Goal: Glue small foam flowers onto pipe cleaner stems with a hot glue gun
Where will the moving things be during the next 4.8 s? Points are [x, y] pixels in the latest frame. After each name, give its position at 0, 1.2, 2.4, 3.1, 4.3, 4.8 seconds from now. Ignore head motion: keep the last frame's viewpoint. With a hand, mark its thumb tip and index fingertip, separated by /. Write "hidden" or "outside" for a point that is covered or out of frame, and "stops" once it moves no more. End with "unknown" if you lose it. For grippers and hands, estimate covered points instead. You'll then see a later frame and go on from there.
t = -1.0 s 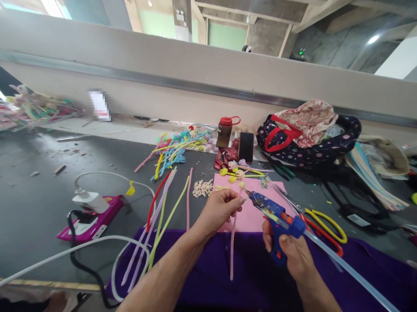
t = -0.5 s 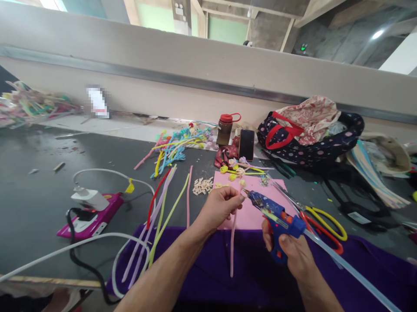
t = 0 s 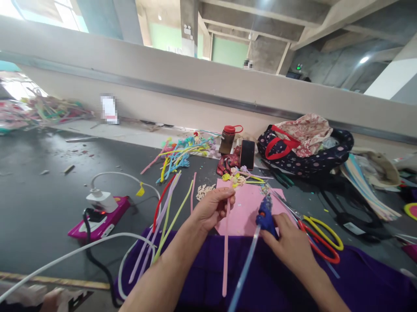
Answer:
blue hot glue gun: [265, 218] [251, 228] stops
pink pipe cleaner with foam flower: [227, 238] [233, 247] [218, 243] [219, 242] [219, 238] [226, 227]
left hand: [235, 192]/[231, 197] [249, 205]/[245, 213] [252, 214]/[249, 222] [253, 215]/[249, 223] [251, 208]/[248, 216] [253, 209]/[250, 213]
right hand: [266, 228]/[270, 225] [259, 209]/[255, 207] [262, 207]/[261, 212] [263, 209]/[262, 212] [269, 206]/[261, 201] [268, 209]/[263, 203]

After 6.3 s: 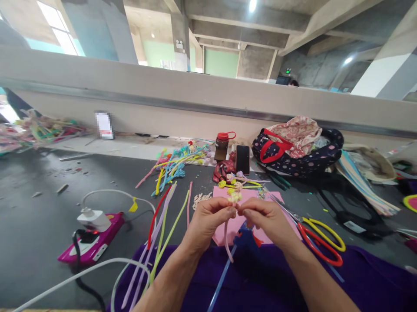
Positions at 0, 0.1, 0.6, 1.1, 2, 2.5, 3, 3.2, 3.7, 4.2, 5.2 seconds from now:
pink pipe cleaner with foam flower: [226, 232] [225, 232] [228, 234] [227, 235] [206, 227] [193, 220] [193, 218] [194, 219] [214, 231] [221, 230] [222, 232]
left hand: [236, 210]/[237, 211] [239, 211]/[239, 212] [245, 216]/[247, 217] [247, 218]/[248, 220] [219, 199]/[220, 199] [200, 188]/[202, 186] [199, 187]/[202, 185] [202, 186]/[204, 186] [226, 195]/[227, 199] [233, 198]/[233, 201] [235, 199]/[234, 207]
right hand: [244, 213]/[238, 213] [256, 202]/[249, 198] [259, 205]/[255, 206] [258, 207]/[255, 205] [254, 202]/[253, 207] [224, 198]/[223, 200] [208, 192]/[207, 192] [209, 188]/[210, 188] [240, 201]/[236, 201] [236, 200]/[236, 195] [239, 202]/[238, 207]

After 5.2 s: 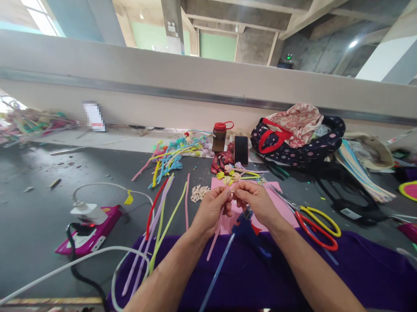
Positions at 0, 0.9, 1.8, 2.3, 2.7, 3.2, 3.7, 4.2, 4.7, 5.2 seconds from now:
blue hot glue gun: [243, 226] [243, 226] [262, 213] [282, 211] [279, 217] [275, 215] [275, 215] [274, 216] [274, 215] [271, 216]
pink pipe cleaner with foam flower: [219, 222] [220, 224] [221, 223] [228, 222] stops
small cream foam petal: [233, 191] [235, 192] [237, 196] stops
left hand: [232, 190]/[231, 198] [235, 192]/[236, 200] [230, 191]/[231, 196] [237, 197]/[239, 203] stops
right hand: [236, 192]/[235, 197] [237, 191]/[237, 196] [264, 226]/[262, 218] [284, 221]/[266, 216] [283, 235]/[262, 230] [279, 232]/[259, 231] [276, 231]/[264, 241] [275, 232]/[262, 236] [276, 231]/[266, 245] [275, 232]/[267, 248]

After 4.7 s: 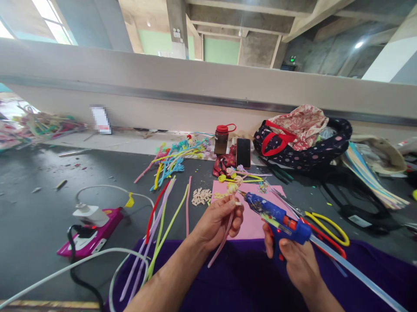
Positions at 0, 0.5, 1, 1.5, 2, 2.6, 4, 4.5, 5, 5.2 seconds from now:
blue hot glue gun: [278, 222] [274, 223] [275, 224] [277, 225] [281, 220] [247, 232] stops
pink pipe cleaner with foam flower: [228, 228] [228, 227] [229, 226] [229, 226] [220, 222] [213, 220] [216, 237] [214, 240] stops
small cream foam petal: [238, 204] [237, 203] [238, 203] [238, 203] [227, 192] [218, 190] [253, 206] hidden hidden hidden
left hand: [237, 202]/[239, 206] [237, 200]/[238, 208] [236, 200]/[237, 208] [237, 201]/[237, 208] [226, 193]/[226, 198] [219, 191]/[220, 196] [241, 210]/[243, 220] [242, 217]/[242, 223] [242, 219]/[243, 227] [243, 219]/[243, 228]
right hand: [279, 240]/[269, 253] [278, 241]/[269, 257] [278, 241]/[272, 261] [279, 242]/[270, 258] [274, 242]/[273, 234] [254, 248]/[255, 237] [258, 203]/[255, 205] [254, 210]/[250, 212] [254, 212]/[251, 215] [253, 211]/[251, 215]

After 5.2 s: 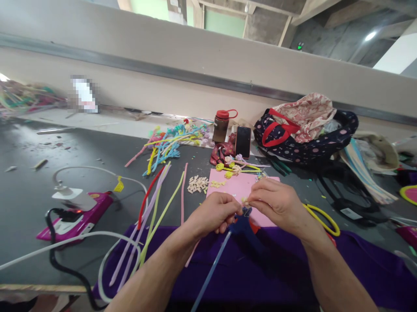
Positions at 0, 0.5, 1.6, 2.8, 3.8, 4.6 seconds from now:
left hand: [241, 208]/[240, 217] [241, 208]/[240, 216] [238, 201]/[239, 213] [234, 198]/[235, 209] [239, 203]/[240, 213] [226, 199]/[219, 197]
right hand: [252, 201]/[250, 205] [254, 202]/[248, 205] [256, 216]/[248, 191] [260, 197]/[256, 194] [259, 196]/[258, 201] [251, 198]/[244, 195]

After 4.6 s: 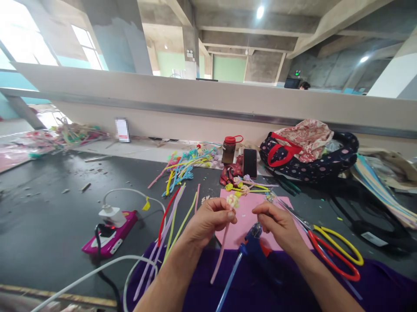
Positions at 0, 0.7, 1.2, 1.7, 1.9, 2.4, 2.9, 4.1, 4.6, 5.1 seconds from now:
pink pipe cleaner with foam flower: [224, 237] [225, 243] [226, 243] [220, 234] [220, 234] [210, 220] [204, 214] [205, 214] [224, 231] [236, 238]
left hand: [237, 216]/[231, 214] [241, 211]/[238, 218] [241, 209]/[239, 216] [231, 201]/[232, 206] [229, 200]/[230, 204] [214, 190]/[215, 192] [205, 186]/[206, 188] [207, 187]/[208, 190] [230, 195]/[230, 204] [242, 204]/[241, 213]
right hand: [260, 216]/[253, 214] [252, 222]/[251, 226] [252, 223]/[249, 223] [254, 221]/[251, 223] [255, 218]/[251, 218] [237, 208]/[234, 210] [218, 201]/[216, 204] [211, 196]/[212, 196] [239, 200]/[238, 204] [249, 209]/[247, 212]

